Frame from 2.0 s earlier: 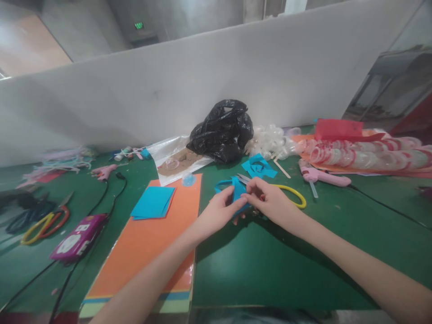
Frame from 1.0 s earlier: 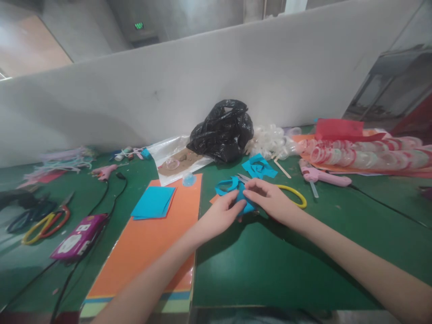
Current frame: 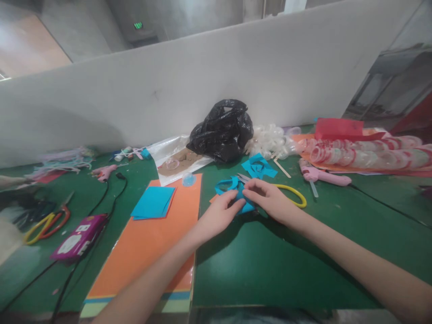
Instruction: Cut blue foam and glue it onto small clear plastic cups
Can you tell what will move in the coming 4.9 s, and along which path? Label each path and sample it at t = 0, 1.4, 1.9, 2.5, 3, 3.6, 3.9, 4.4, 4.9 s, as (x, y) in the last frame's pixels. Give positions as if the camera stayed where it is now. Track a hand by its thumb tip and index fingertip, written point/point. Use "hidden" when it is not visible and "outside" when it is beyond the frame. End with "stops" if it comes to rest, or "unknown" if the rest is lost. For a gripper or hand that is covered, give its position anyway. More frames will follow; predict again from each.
folded blue foam piece: (243, 199) (235, 189) (235, 188) (237, 183) (243, 177) (256, 165) (240, 196) (240, 202) (240, 205)
left hand: (246, 199)/(241, 208) (246, 197)/(240, 195) (245, 196)/(241, 196) (244, 194)/(240, 195) (241, 191)/(233, 195) (231, 188)/(229, 193) (233, 185)/(233, 185) (236, 187)/(234, 192) (238, 189)/(236, 196)
right hand: (241, 192)/(245, 194) (240, 195)/(248, 204) (241, 193)/(248, 202) (243, 190)/(248, 199) (247, 184)/(252, 193) (259, 170)/(265, 181) (247, 194)/(254, 202) (245, 203)/(253, 209) (243, 200)/(253, 211)

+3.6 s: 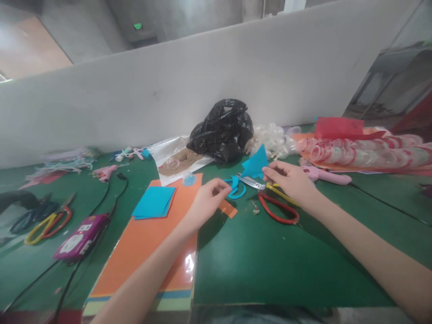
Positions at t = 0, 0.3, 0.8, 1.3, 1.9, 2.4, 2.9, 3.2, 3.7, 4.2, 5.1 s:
folded blue foam piece: (256, 165) (240, 196) (240, 201) (240, 204) (241, 205) (242, 204) (241, 201) (240, 199) (241, 195) (239, 192) (233, 187)
left hand: (231, 187)/(229, 192) (233, 184)/(233, 184) (236, 186)/(234, 191) (238, 188)/(236, 195) (237, 188)/(235, 195) (237, 186)/(234, 192) (237, 185)/(234, 191) (236, 183)/(234, 189) (233, 182)/(233, 187) (229, 180)/(230, 185) (222, 176)/(222, 181)
right hand: (259, 169)/(265, 180) (247, 193)/(254, 201) (246, 202)/(254, 208) (243, 200)/(253, 210) (242, 199)/(252, 210) (243, 198)/(258, 210) (243, 196)/(260, 207) (241, 201)/(252, 207) (236, 211)/(247, 221) (236, 202)/(257, 218) (238, 197)/(249, 213)

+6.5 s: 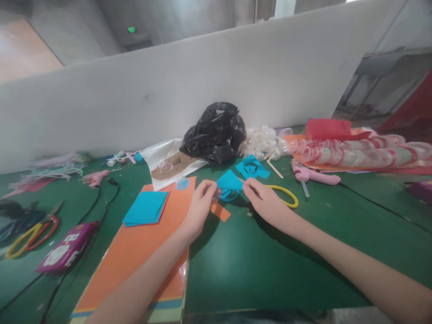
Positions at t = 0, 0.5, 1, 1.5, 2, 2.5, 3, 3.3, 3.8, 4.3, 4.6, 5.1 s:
folded blue foam piece: (229, 182) (226, 186) (226, 187) (251, 167) (234, 170) (227, 179) (216, 179) (217, 175) (203, 166) (207, 166) (207, 164) (205, 163)
scissors with red and yellow handles: (267, 192) (267, 192) (267, 192) (267, 192) (267, 192) (267, 192) (267, 192) (262, 194) (258, 187) (252, 177) (250, 189) (247, 194)
left hand: (217, 183)/(217, 191) (227, 196)/(232, 191) (223, 195)/(230, 195) (184, 173)/(188, 173) (227, 175)/(220, 172) (223, 170)/(219, 177) (217, 171)/(212, 173) (222, 178)/(217, 174) (209, 169)/(206, 168) (211, 169)/(211, 173) (210, 167)/(208, 165) (208, 168)/(206, 166)
right hand: (243, 187)/(247, 196) (236, 197)/(239, 203) (241, 195)/(239, 199) (259, 172)/(260, 177) (249, 176)/(250, 186) (242, 191)/(244, 199) (255, 198)/(262, 198) (263, 200)/(270, 196) (258, 191)/(265, 186) (247, 180)/(258, 184) (244, 190)/(259, 194) (242, 196)/(256, 198)

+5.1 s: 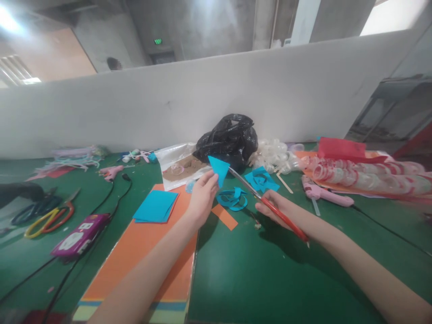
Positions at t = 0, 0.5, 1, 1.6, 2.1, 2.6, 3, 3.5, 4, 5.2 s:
folded blue foam piece: (219, 168) (219, 171) (223, 170) (214, 167) (225, 170) (227, 171) (229, 171) stops
left hand: (222, 174)/(219, 171) (221, 174)/(217, 179) (222, 175)/(220, 179) (215, 171)/(213, 174) (223, 176)/(222, 180) (226, 177)/(224, 181) (227, 178)/(225, 184) (227, 178)/(225, 185) (226, 178)/(226, 185) (229, 179)/(226, 188)
right hand: (252, 205)/(265, 209) (252, 206)/(267, 208) (249, 209)/(265, 210) (250, 209)/(267, 207) (249, 210)/(264, 208) stops

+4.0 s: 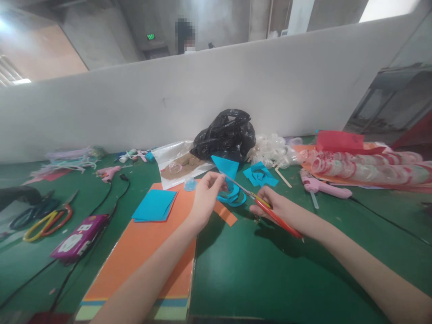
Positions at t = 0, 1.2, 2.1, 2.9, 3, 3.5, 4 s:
left hand: (224, 175)/(224, 181) (227, 176)/(225, 185) (231, 178)/(226, 188) (230, 178)/(225, 187) (229, 178)/(225, 187) (230, 178)/(225, 188) (234, 181)/(228, 192)

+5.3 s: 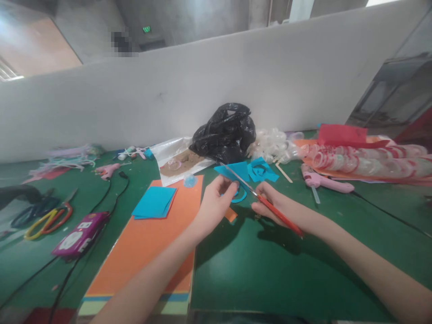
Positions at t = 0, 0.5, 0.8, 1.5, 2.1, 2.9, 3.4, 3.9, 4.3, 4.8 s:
folded blue foam piece: (236, 173) (238, 175) (239, 174) (241, 176) (246, 192) (249, 190) (252, 198) (255, 207) (246, 184) (246, 187)
scissors with red and yellow handles: (263, 199) (262, 199) (262, 200) (263, 199) (271, 185) (272, 190) (273, 191) (267, 192) (271, 193) (271, 193)
left hand: (238, 182)/(235, 189) (238, 184)/(236, 191) (239, 185)/(237, 191) (241, 186)/(238, 193) (228, 178)/(226, 186) (244, 198)/(246, 189) (243, 197)/(247, 198) (250, 207)/(249, 207) (244, 190)/(240, 194) (244, 190)/(246, 190)
right hand: (247, 206)/(260, 202) (247, 208)/(257, 202) (246, 205)/(261, 201) (246, 203)/(259, 202) (260, 187)/(277, 187) (266, 191)/(277, 189) (267, 190)/(277, 187) (269, 190)/(269, 189) (260, 188)/(254, 185) (253, 195)/(247, 187)

